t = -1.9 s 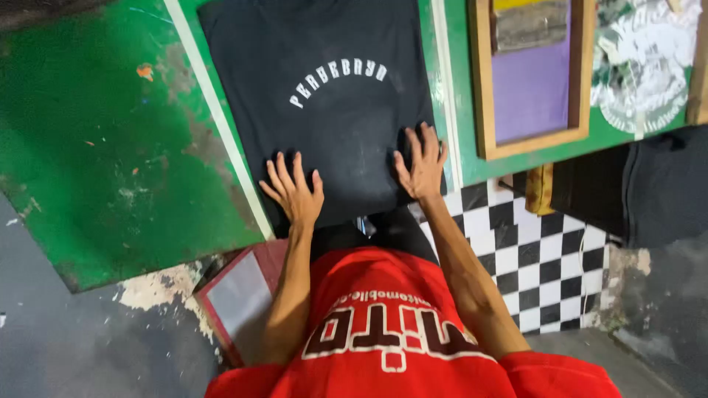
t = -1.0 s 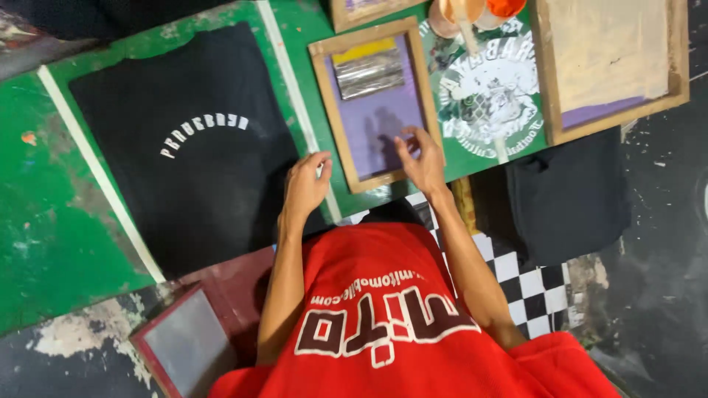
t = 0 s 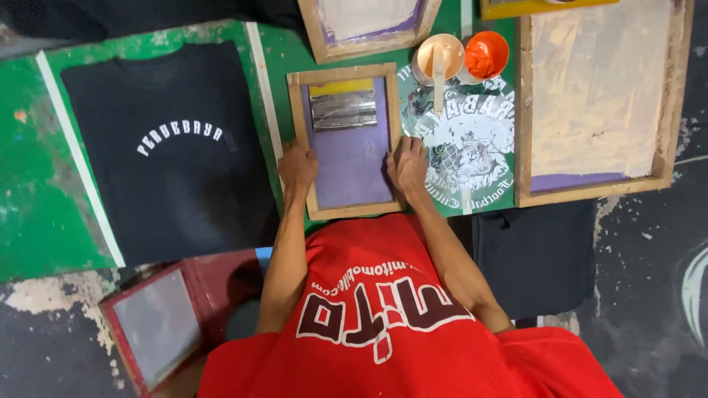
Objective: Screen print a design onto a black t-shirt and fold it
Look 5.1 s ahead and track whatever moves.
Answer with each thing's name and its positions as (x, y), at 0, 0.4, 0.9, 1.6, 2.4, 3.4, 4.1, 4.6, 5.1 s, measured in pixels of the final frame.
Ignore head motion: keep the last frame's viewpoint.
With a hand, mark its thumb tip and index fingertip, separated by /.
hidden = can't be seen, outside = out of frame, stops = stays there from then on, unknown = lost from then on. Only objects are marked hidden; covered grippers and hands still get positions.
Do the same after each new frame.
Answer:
small wooden screen frame with purple mesh: (347, 140) (312, 163) (213, 176) (188, 167) (188, 166) (186, 165) (177, 167) (182, 167) (182, 164)
squeegee with yellow blade: (343, 105) (300, 129) (197, 144) (175, 133) (175, 133) (175, 133) (178, 132) (183, 133) (188, 168)
left hand: (309, 146)/(304, 155) (271, 179)/(257, 168) (174, 195)/(165, 185) (152, 182)/(144, 172) (150, 180)/(143, 171) (149, 180)/(140, 170) (171, 166)/(169, 130) (182, 151)/(180, 118) (188, 186)/(189, 152)
right hand: (389, 156)/(403, 139) (355, 177)/(367, 163) (255, 190)/(268, 174) (220, 183)/(235, 171) (224, 180)/(238, 169) (225, 180)/(237, 169) (217, 177)/(216, 159) (223, 175)/(220, 156) (225, 175)/(221, 155)

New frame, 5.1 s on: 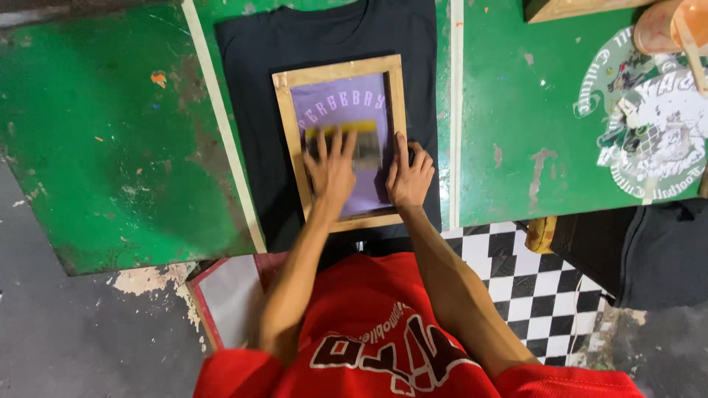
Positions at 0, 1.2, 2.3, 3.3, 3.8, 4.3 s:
squeegee with yellow blade: (343, 147) (340, 131) (343, 141) (342, 139) (344, 176) (342, 123)
left hand: (344, 168)/(355, 128) (339, 153)/(349, 113) (346, 166)/(355, 126) (347, 165)/(352, 121) (347, 196)/(356, 159) (346, 148)/(353, 108)

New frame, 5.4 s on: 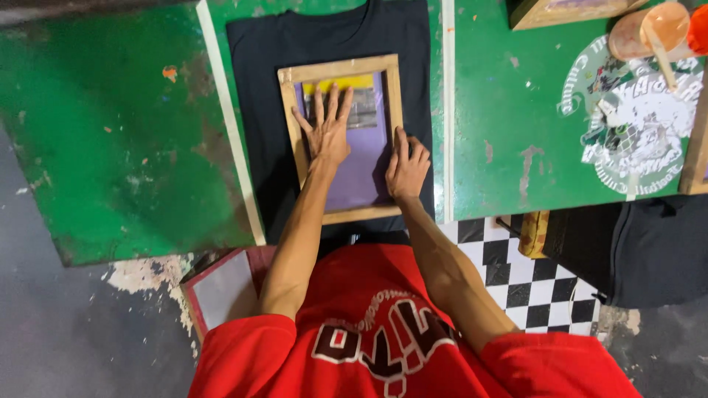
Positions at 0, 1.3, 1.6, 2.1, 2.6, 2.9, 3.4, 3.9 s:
squeegee with yellow blade: (340, 103) (337, 100) (337, 100) (337, 100) (337, 100) (336, 96) (338, 111) (340, 167)
left hand: (338, 141)/(349, 88) (316, 227)/(316, 213) (316, 227)/(316, 213) (317, 222)/(316, 211) (331, 187)/(320, 160) (335, 132)/(346, 81) (342, 141)/(348, 96) (345, 191)/(350, 148)
right hand: (396, 150)/(399, 127) (396, 220)/(398, 201) (395, 219)/(397, 201) (392, 217)/(394, 201) (382, 182)/(395, 156) (386, 142)/(388, 121) stops

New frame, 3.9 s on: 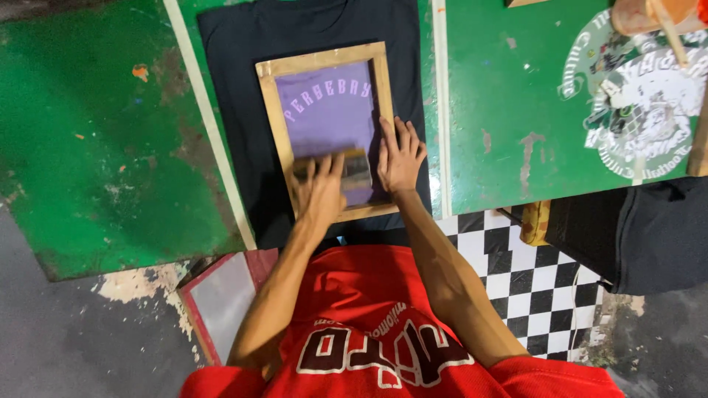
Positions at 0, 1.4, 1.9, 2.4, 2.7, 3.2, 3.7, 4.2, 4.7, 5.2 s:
squeegee with yellow blade: (331, 172) (325, 100) (337, 197) (325, 103) (339, 206) (325, 106) (336, 193) (326, 116) (319, 111) (319, 111)
left hand: (338, 196)/(341, 151) (328, 124)/(334, 83) (343, 217)/(347, 179) (328, 125)/(334, 84) (343, 223)/(349, 188) (327, 128)/(337, 86) (339, 210)/(348, 175) (327, 135)/(336, 98) (324, 194)/(318, 154) (310, 223)/(310, 205)
right hand: (382, 142)/(381, 119) (381, 144)/(380, 121) (381, 145)/(379, 122) (382, 145)/(382, 123) (380, 146)/(378, 123) (381, 146)/(380, 122) (380, 145)/(377, 123) (381, 146)/(380, 123) (380, 146)/(379, 123) (378, 228)/(380, 195)

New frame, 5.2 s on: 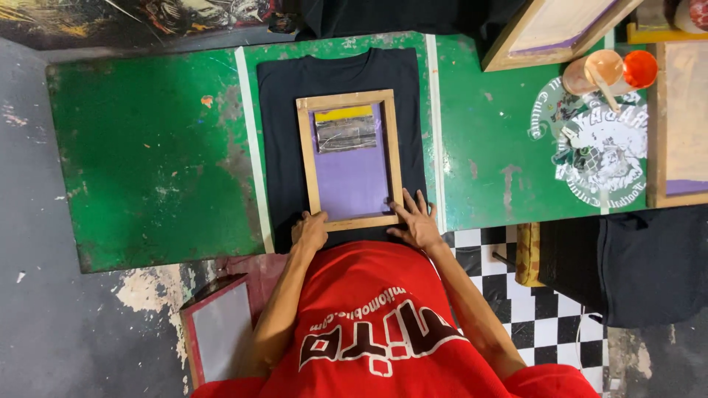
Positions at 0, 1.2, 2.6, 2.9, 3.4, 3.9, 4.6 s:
squeegee with yellow blade: (345, 128) (345, 128) (346, 120) (346, 119) (347, 128) (351, 186) (348, 145)
left hand: (325, 233)/(326, 218) (325, 230)/(326, 215) (344, 155)/(353, 115) (346, 150)/(351, 113) (347, 147)/(352, 121) (352, 215)/(356, 179) (351, 172)/(353, 138)
right hand: (387, 233)/(389, 205) (403, 222)/(405, 211) (392, 164)/(393, 148) stops

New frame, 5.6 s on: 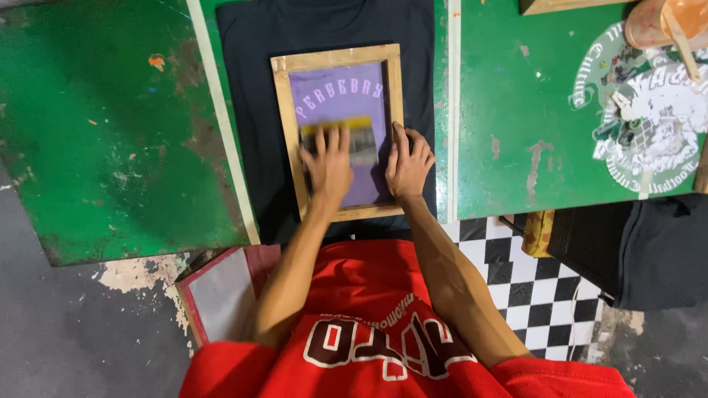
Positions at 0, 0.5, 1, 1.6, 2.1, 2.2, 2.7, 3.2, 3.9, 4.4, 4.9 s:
squeegee with yellow blade: (338, 143) (339, 151) (335, 114) (339, 139) (338, 118) (342, 155) (338, 121) (336, 100) stops
left hand: (341, 162)/(344, 123) (341, 176)/(346, 133) (337, 136)/(343, 97) (345, 169)/(345, 123) (343, 138)/(346, 100) (345, 174)/(349, 137) (342, 149)/(345, 105) (340, 169)/(341, 122) (320, 226)/(310, 211) (311, 236)/(299, 222) (310, 234)/(303, 220)
right hand: (394, 146)/(396, 124) (395, 147)/(396, 125) (394, 147)/(395, 126) (395, 147)/(396, 125) (395, 147)/(395, 125) (395, 146)/(394, 125) (394, 151)/(396, 126) (396, 148)/(397, 126) (391, 220)/(395, 203) (400, 226)/(400, 205) (399, 225)/(400, 206)

